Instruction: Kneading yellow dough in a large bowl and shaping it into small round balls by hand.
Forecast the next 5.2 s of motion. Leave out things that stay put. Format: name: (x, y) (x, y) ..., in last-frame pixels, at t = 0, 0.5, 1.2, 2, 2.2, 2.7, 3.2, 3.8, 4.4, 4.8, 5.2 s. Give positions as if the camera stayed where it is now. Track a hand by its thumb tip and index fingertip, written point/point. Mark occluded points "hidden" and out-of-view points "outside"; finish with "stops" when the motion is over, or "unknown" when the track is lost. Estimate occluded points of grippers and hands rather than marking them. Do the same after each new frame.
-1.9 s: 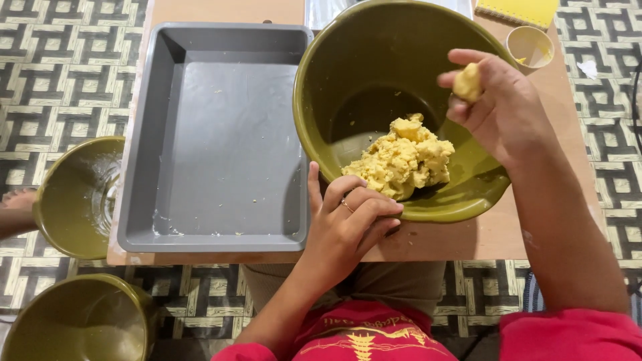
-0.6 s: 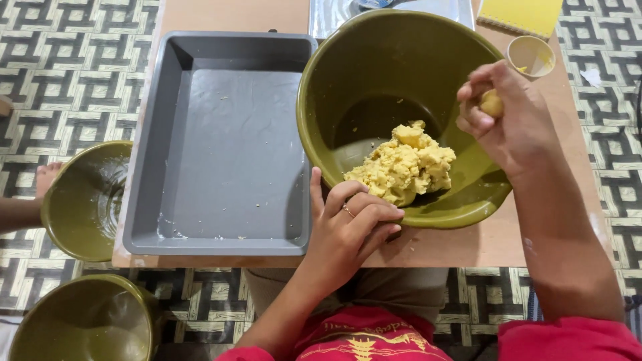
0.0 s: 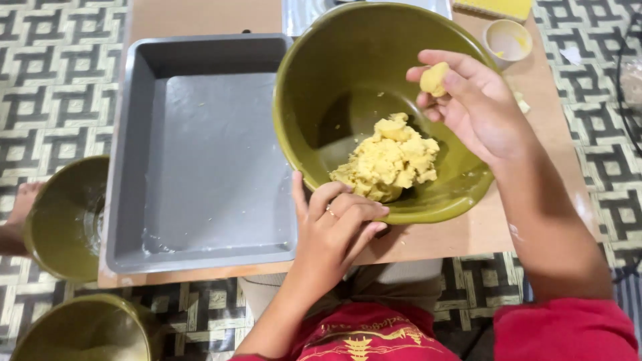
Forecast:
small piece of yellow dough: (434, 79) (455, 101) (433, 82) (426, 78) (416, 82) (460, 88) (450, 74) (466, 93) (486, 64) (472, 85) (474, 84)
left hand: (380, 221)/(381, 213) (381, 221)/(380, 212) (477, 307)/(498, 345) (465, 293)/(487, 313) (507, 319)/(537, 337) (395, 295)/(443, 244) (435, 219)/(408, 194) (431, 214)/(409, 194) (433, 210)/(409, 193) stops
right hand: (443, 77)/(423, 61) (446, 67)/(449, 103) (434, 80)/(418, 60) (425, 76)/(413, 56) (419, 78)/(406, 59) (466, 51)/(452, 76) (463, 62)/(444, 59) (470, 53)/(461, 85) (504, 33)/(466, 54) (481, 51)/(456, 81) (482, 48)/(460, 87)

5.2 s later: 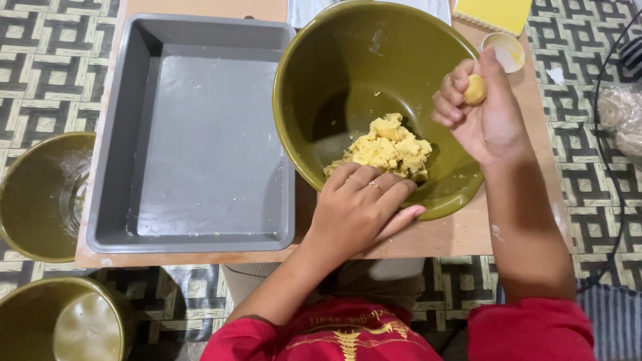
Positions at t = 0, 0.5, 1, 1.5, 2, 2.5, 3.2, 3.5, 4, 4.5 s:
small piece of yellow dough: (475, 89) (430, 86) (473, 92) (457, 87) (430, 95) (423, 93) (426, 96) (426, 88) (432, 84) (434, 92)
right hand: (485, 54)/(460, 91) (443, 83)/(419, 65) (477, 60)/(464, 85) (471, 63)/(434, 86) (450, 73)/(411, 79) (426, 95)/(411, 77) (421, 97)/(413, 80) (429, 89)/(415, 70) (446, 79)/(429, 65) (445, 80)/(429, 75)

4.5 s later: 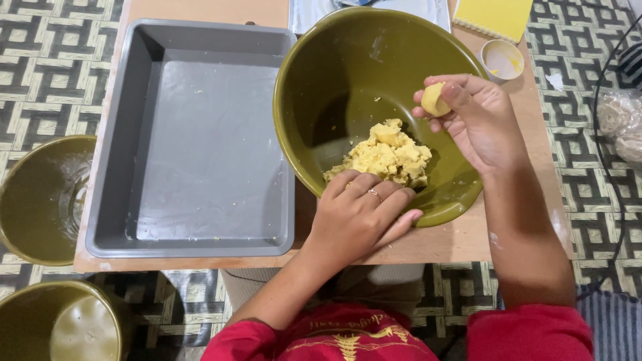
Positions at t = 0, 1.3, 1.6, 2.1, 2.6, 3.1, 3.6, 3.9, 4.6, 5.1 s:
small piece of yellow dough: (435, 99) (432, 95) (432, 97) (433, 100) (434, 101) (442, 88) (453, 80) (451, 83) (448, 82) (446, 86)
right hand: (446, 88)/(430, 82) (443, 89)/(436, 73) (446, 87)/(435, 73) (435, 97)/(436, 81) (435, 89)/(436, 72) (443, 86)/(454, 70) (435, 91)/(445, 67) (439, 88)/(443, 74) (437, 90)/(445, 62) (440, 90)/(441, 64)

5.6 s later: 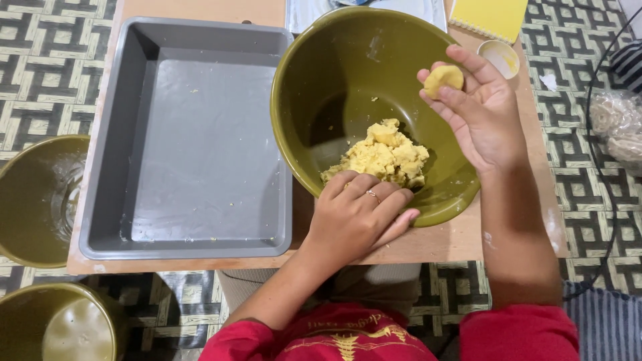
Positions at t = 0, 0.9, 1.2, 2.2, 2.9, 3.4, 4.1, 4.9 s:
small piece of yellow dough: (443, 81) (441, 76) (441, 69) (454, 65) (449, 68) (452, 80) (441, 85) (436, 87)
right hand: (440, 90)/(448, 55) (459, 76)/(448, 51) (452, 86)/(450, 44) (449, 87)/(460, 41) (445, 87)/(459, 42) (443, 89)/(457, 61) (444, 86)/(453, 62) (445, 84)/(449, 67)

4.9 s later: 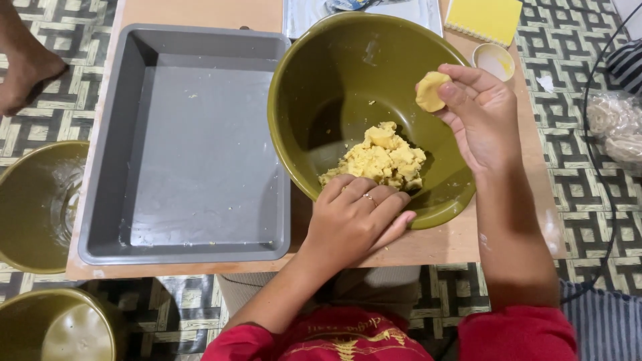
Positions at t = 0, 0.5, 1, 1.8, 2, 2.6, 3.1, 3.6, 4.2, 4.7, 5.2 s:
small piece of yellow dough: (432, 91) (434, 98) (439, 89) (448, 82) (448, 82) (450, 79) (442, 79) (447, 76) (448, 81) (444, 83) (451, 80)
right hand: (441, 88)/(445, 71) (438, 90)/(443, 76) (431, 91)/(451, 62) (448, 81)/(462, 65) (458, 73)/(459, 61) (471, 70)/(457, 57) (454, 77)/(462, 53) (458, 78)/(465, 59) (465, 72)/(469, 63) (457, 76)/(461, 67) (441, 89)/(455, 64)

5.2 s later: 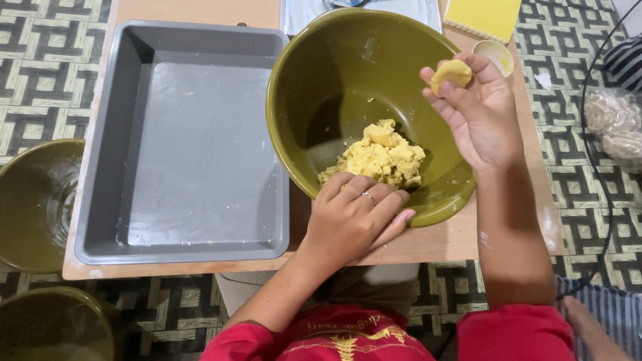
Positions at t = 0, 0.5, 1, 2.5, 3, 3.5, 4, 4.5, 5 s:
small piece of yellow dough: (450, 77) (452, 78) (455, 81) (438, 92) (429, 98) (425, 99) (432, 87) (414, 29) (401, 38)
metal heart-shaped cookie cutter: hidden hidden hidden hidden hidden hidden (428, 285) (418, 24) (405, 35)
left hand: (414, 205)/(398, 199) (413, 205)/(398, 200) (414, 205)/(397, 201) (414, 206)/(396, 201) (415, 205)/(392, 203) (381, 250)/(374, 236) (429, 299)/(431, 256) (424, 33)/outside (411, 51)/(403, 15)
right hand: (441, 86)/(454, 60) (439, 85)/(451, 58) (447, 77)/(451, 62) (444, 77)/(434, 65) (431, 88)/(423, 71) (435, 87)/(421, 67) (472, 64)/(428, 52) outside (443, 9)/(402, 5)

